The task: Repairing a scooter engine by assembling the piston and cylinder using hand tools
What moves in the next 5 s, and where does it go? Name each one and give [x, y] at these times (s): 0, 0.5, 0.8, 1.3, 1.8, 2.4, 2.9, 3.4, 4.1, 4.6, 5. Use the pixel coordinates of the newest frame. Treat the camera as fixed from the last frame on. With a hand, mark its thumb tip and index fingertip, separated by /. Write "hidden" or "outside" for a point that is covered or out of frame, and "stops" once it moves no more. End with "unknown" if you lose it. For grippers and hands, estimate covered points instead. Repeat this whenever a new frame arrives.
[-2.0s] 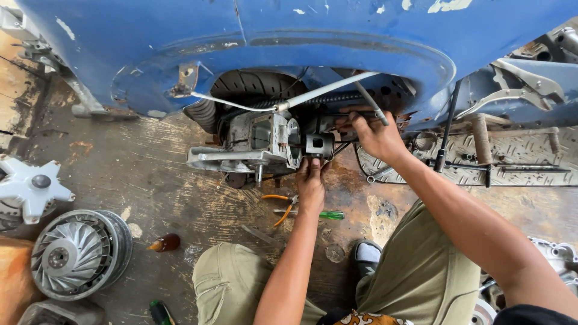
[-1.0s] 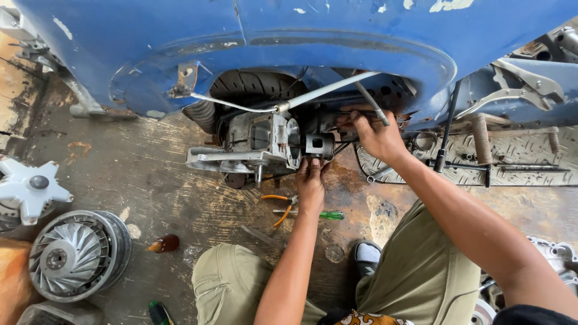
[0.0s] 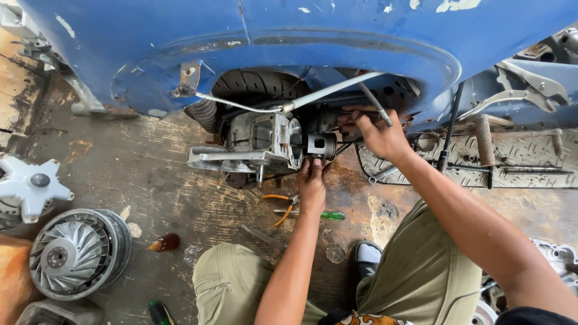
black T-handle socket wrench: [347, 112] [347, 113] [346, 116] [347, 116] [342, 111] [345, 109] [344, 112] [342, 112] [343, 115] [342, 117] [339, 122]
right hand: [357, 115]/[349, 113] [361, 116]/[355, 117] [357, 118]/[347, 115] [354, 121]/[352, 116] [351, 123]/[355, 113] [364, 125]/[369, 123] [352, 122]/[354, 112] [352, 123]/[356, 114] [353, 126]/[362, 122] [352, 127]/[364, 125] [352, 136]/[364, 128]

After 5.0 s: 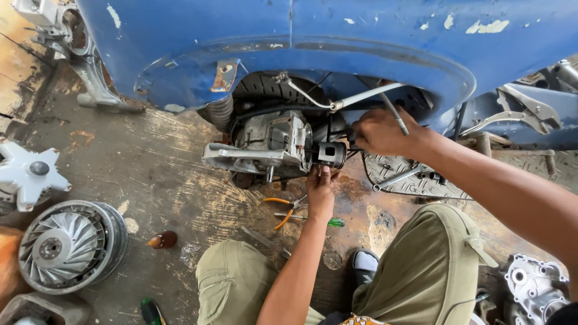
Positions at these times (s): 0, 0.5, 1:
right hand: [362, 145]/[373, 138] [363, 143]/[363, 131] [376, 133]/[363, 120]

